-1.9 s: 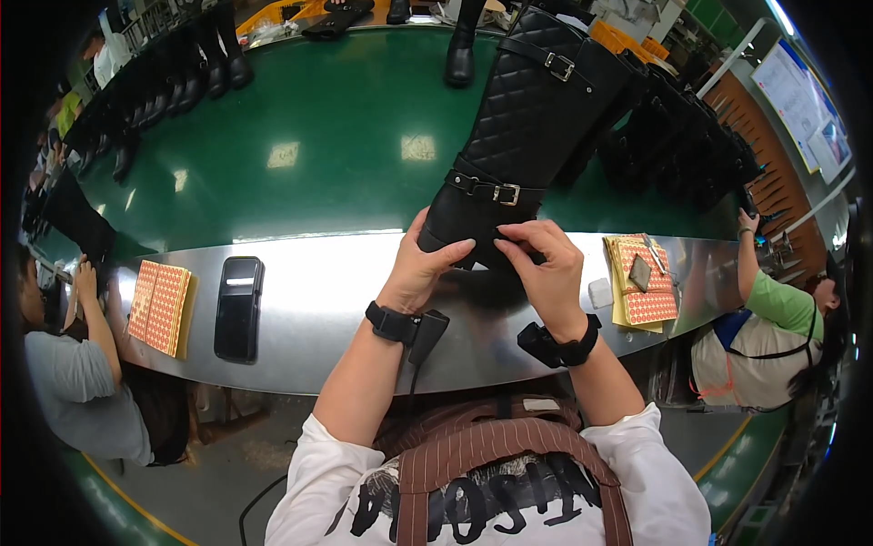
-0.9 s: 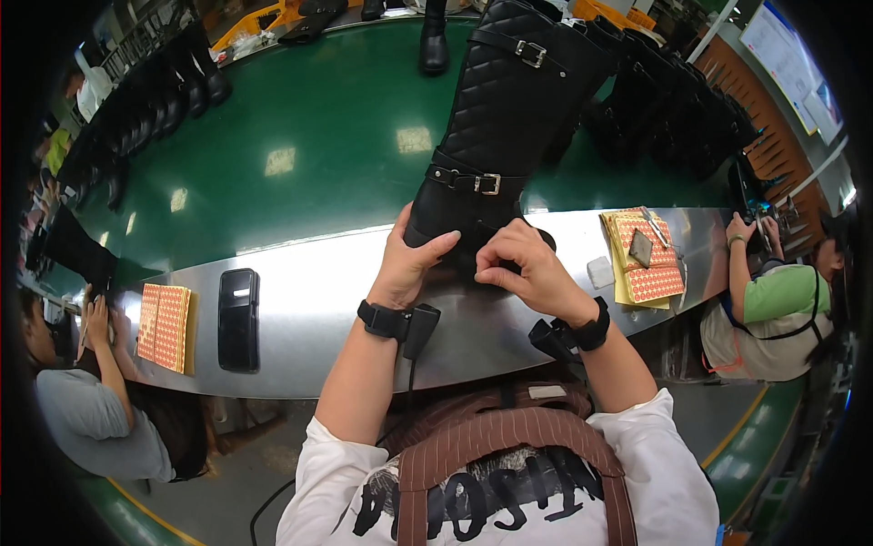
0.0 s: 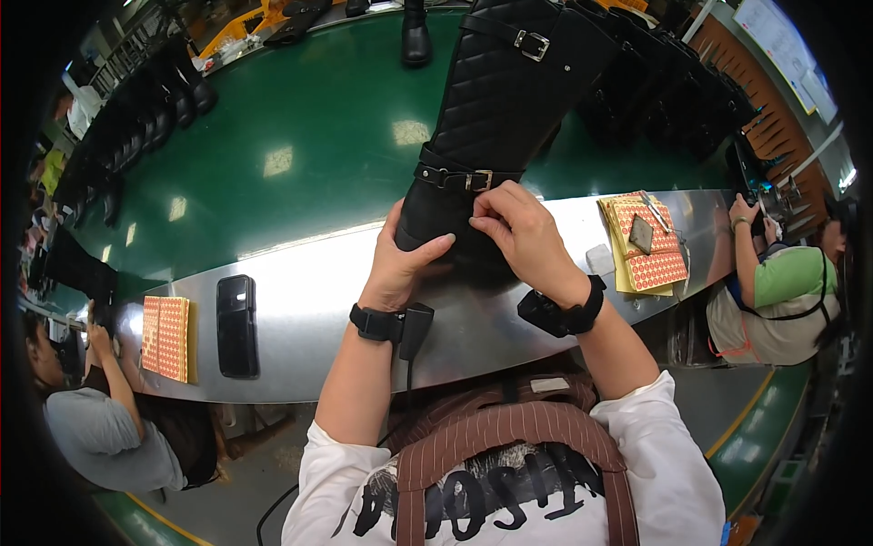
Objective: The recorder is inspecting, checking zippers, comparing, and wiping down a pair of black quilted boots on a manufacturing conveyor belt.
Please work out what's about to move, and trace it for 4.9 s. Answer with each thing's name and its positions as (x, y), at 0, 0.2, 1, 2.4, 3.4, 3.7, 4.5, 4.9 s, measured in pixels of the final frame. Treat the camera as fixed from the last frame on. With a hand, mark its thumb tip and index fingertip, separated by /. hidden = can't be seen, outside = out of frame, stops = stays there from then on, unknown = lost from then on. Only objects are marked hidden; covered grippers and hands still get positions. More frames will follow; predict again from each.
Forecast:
black quilted tall boot: (498, 123) (480, 119) (489, 123) (490, 123) (488, 122) (482, 124) (432, 158) (392, 225)
left hand: (448, 240)/(427, 196) (446, 233)/(427, 198) (447, 236)/(426, 196) (450, 235)/(429, 196) (448, 231)/(428, 198) (445, 233)/(426, 197) (446, 252)/(424, 216) (436, 271)/(433, 249)
right hand: (479, 221)/(485, 213) (478, 239)/(484, 230) (477, 220)/(484, 213) (479, 221)/(485, 211) (496, 235)/(499, 226) (500, 254)/(507, 238) (569, 227)/(577, 221) (648, 222)/(653, 214)

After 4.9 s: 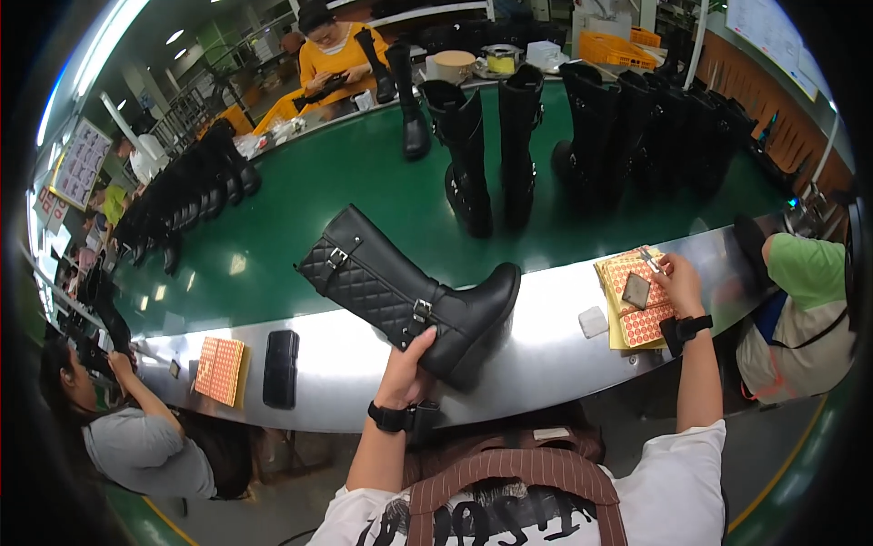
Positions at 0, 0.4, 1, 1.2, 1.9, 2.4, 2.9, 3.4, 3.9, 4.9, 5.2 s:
black quilted tall boot: (402, 293) (345, 314) (347, 333) (343, 334) (341, 335) (341, 336) (345, 334) (347, 334) stops
small metal thread snips: (653, 262) (672, 263) (469, 371) (467, 371) (463, 366) (459, 368) (471, 364) (461, 369) (469, 364) (477, 367) (466, 371)
left hand: (436, 331)/(438, 313) (414, 354)/(416, 348) (420, 379)/(420, 376) (418, 378)/(417, 375) (419, 380)/(417, 375) stops
right hand: (658, 274)/(664, 265) (681, 287)/(675, 275) (472, 381)/(486, 373) (470, 378)/(484, 373) (462, 375)/(477, 373) (462, 377)/(479, 372) (467, 372)/(487, 373) (468, 372)/(489, 372) (476, 370)/(494, 367) (481, 383)/(500, 381) (472, 376)/(493, 374)

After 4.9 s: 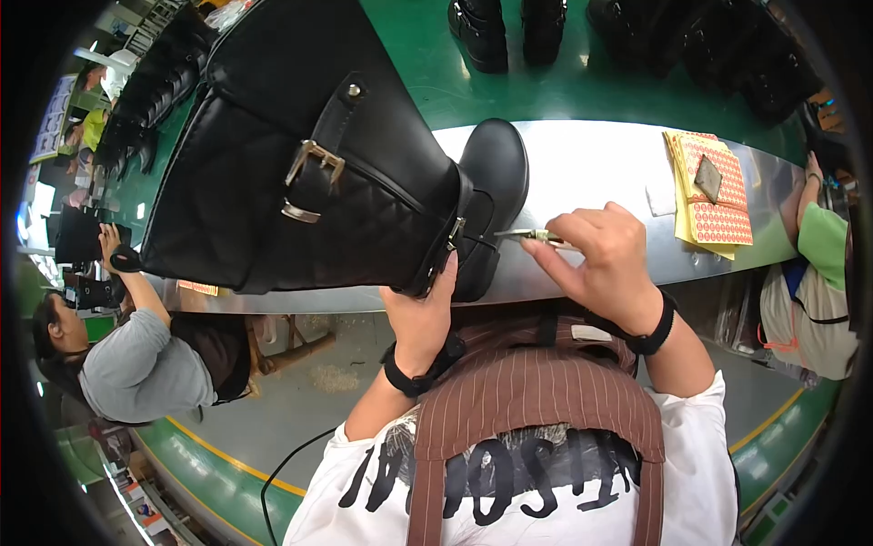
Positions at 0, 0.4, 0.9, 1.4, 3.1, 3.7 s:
black quilted tall boot: (352, 177) (346, 180) (345, 182) (343, 196) (351, 181) (444, 166)
small metal thread snips: (529, 235) (514, 238) (571, 231) (756, 167) (751, 194) (751, 194)
left hand: (454, 256)/(446, 244) (447, 255)/(441, 244) (447, 262)/(435, 247) (409, 255)/(402, 243) (435, 255)/(428, 239) (472, 274)/(450, 247)
right hand: (529, 258)/(556, 258) (517, 246)/(546, 247) (574, 245)/(598, 244) (761, 188)/(766, 173) (495, 235)/(501, 227) (567, 209)/(569, 203)

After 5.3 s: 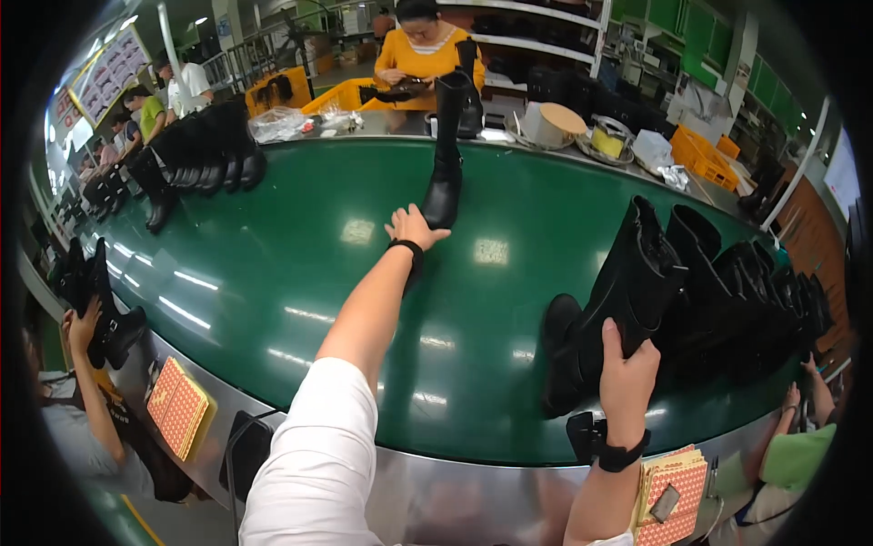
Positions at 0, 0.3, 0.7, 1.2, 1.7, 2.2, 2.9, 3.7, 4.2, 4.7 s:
black quilted tall boot: (617, 314) (617, 305) (607, 304) (601, 304) (561, 298) (495, 265) (437, 144) (427, 153) stops
black quilted tall boot: (446, 150) (441, 147) (449, 241) (476, 256) (530, 286) (468, 247) (406, 134) (397, 132) (395, 156) (395, 156)
left hand: (446, 235)/(412, 209) (444, 228)/(417, 198) (372, 318)/(402, 281) (434, 244)/(447, 241) (494, 334)/(508, 272) (527, 302)/(481, 247) (441, 133)/(419, 154) (427, 156)/(413, 156) (506, 486)/(499, 467) (355, 530)/(353, 519)
right hand: (608, 321)/(610, 326) (604, 322)/(606, 326) (606, 320)/(606, 324) (603, 322)/(603, 322) (554, 331)/(563, 315) (502, 475)/(516, 454) (542, 464)/(541, 461) (530, 472)/(530, 468) outside outside

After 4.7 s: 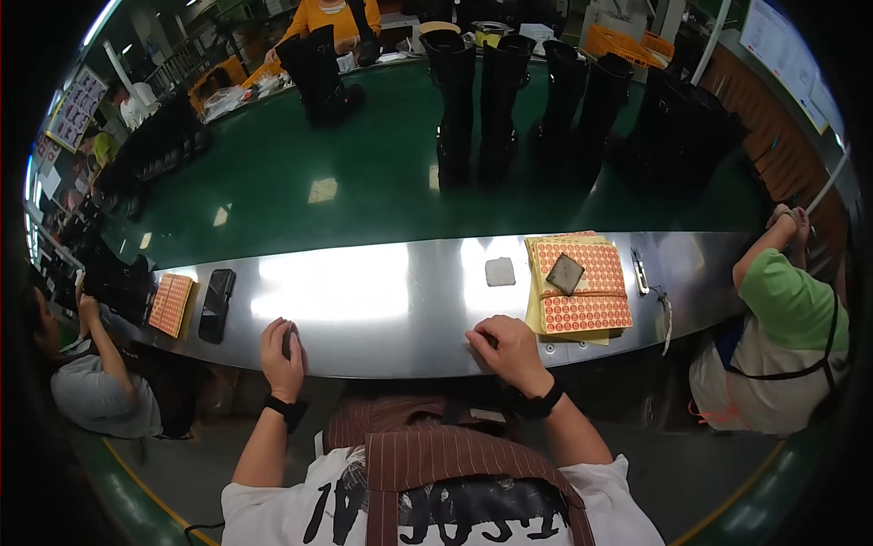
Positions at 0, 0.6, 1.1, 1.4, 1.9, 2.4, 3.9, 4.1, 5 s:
black quilted tall boot: (454, 106) (454, 106) (454, 106) (454, 106) (454, 106) (454, 106) (282, 236) (285, 236) (269, 245)
black quilted tall boot: (501, 106) (501, 106) (501, 106) (501, 106) (501, 106) (501, 106) (491, 206) (504, 203) (504, 203)
left hand: (290, 337)/(288, 325) (294, 335)/(295, 324) (301, 333)/(299, 321) (301, 334)/(299, 323) (306, 344)/(302, 328) (307, 349)/(301, 332) (273, 258)/(289, 250) (277, 279)/(232, 253) (208, 296)/(146, 244)
right hand: (473, 335)/(481, 334) (477, 334)/(490, 336) (473, 328)/(494, 332) (474, 330)/(495, 334) (485, 288)/(485, 265) (471, 155)/(477, 95) (492, 231)/(439, 172) (411, 279)/(382, 232) (305, 227)/(317, 233)

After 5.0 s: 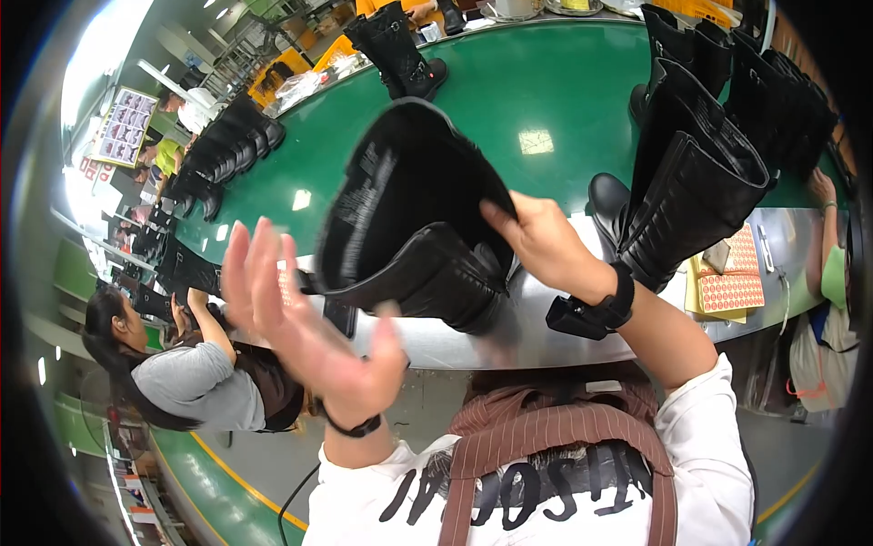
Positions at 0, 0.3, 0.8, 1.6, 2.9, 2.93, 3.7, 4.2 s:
black quilted tall boot: (678, 184) (678, 184) (678, 184) (678, 184) (678, 184) (678, 184) (677, 202) (671, 203)
left hand: (394, 313)/(298, 260) (476, 309)/(442, 272) (489, 318)/(479, 301) (485, 298)/(464, 282) (475, 305)/(449, 286) (474, 306)/(447, 287) (614, 286)/(608, 284) (633, 256)/(629, 291)
right hand: (485, 212)/(491, 218) (521, 295)/(529, 288) (496, 288)/(504, 312) (709, 378)/(579, 453) (738, 292)/(775, 224) (714, 282)/(758, 213) (633, 303)/(639, 272) (629, 299)/(634, 268)

